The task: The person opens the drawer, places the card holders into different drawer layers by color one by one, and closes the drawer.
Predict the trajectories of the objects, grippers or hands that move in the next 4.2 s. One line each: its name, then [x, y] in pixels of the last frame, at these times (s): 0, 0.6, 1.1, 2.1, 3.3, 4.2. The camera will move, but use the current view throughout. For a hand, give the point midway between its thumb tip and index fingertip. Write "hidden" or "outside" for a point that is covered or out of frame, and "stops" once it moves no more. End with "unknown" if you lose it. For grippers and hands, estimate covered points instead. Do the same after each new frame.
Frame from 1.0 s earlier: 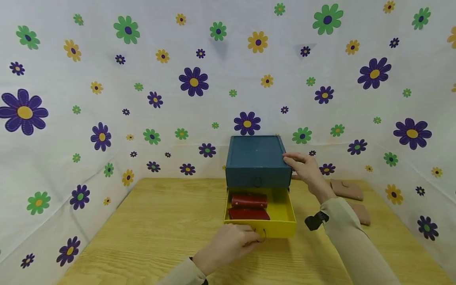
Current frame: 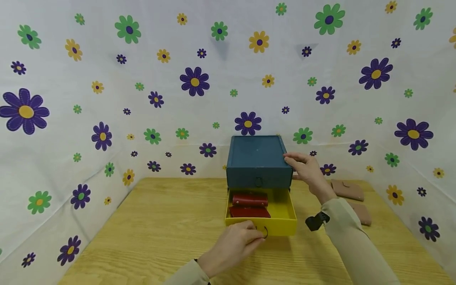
yellow drawer with ring handle: [262, 222] [261, 214] [260, 207] [260, 199] stops
left hand: [256, 234] [256, 223] [255, 215] [254, 205] stops

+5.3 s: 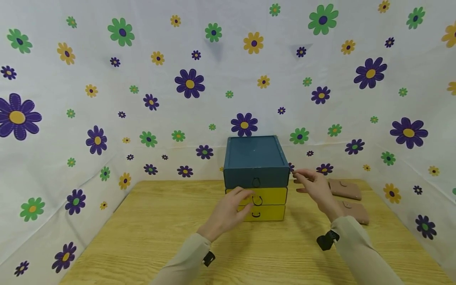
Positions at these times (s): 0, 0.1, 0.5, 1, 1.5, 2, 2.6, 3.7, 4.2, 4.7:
yellow drawer with ring handle: [257, 213] [257, 213] [257, 213] [257, 213] [257, 213] [257, 213] [257, 213] [256, 215] [256, 220] [256, 224]
left hand: [246, 195] [244, 193] [235, 184] [224, 169] [222, 161] stops
right hand: [283, 171] [284, 174] [281, 183] [278, 191] [272, 205] [262, 212] [254, 215] [248, 219] [247, 227] [248, 235]

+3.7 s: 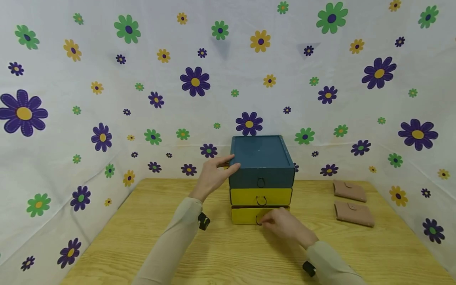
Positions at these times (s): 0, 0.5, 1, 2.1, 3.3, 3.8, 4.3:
yellow drawer with ring handle: [260, 215] [260, 220] [261, 224] [263, 231] [262, 236] stops
right hand: [252, 219] [251, 227] [252, 235] [253, 246] [252, 252] [258, 231] [273, 213]

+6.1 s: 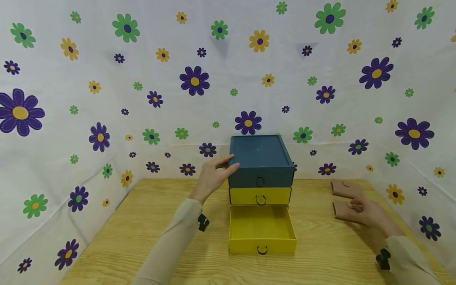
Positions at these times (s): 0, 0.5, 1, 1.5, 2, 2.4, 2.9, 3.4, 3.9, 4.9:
pink card holder: [351, 212] [350, 212] [346, 211] [345, 212] [344, 212] [344, 209] [337, 206] [322, 206] [311, 212] [271, 222]
right hand: [333, 204] [334, 210] [335, 211] [333, 210] [329, 208] [330, 204] [319, 198] [310, 203] [299, 209] [263, 215]

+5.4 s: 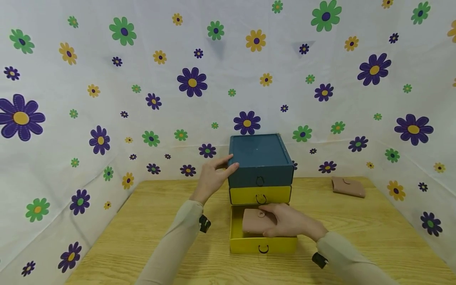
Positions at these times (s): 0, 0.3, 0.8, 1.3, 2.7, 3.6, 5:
pink card holder: [259, 222] [253, 221] [251, 228] stops
right hand: [251, 215] [245, 214] [246, 214] [252, 214] [281, 194] [306, 185] [333, 190]

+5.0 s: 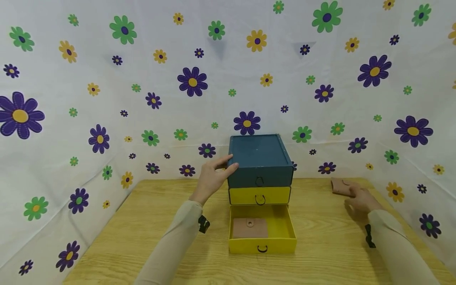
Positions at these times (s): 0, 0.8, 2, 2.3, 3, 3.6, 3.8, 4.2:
pink card holder: [346, 188] [343, 189] [341, 195] [338, 194] [327, 186] [319, 191] [316, 193] [310, 201]
right hand: [333, 191] [333, 193] [329, 194] [326, 194] [316, 187] [309, 191] [307, 193] [301, 201]

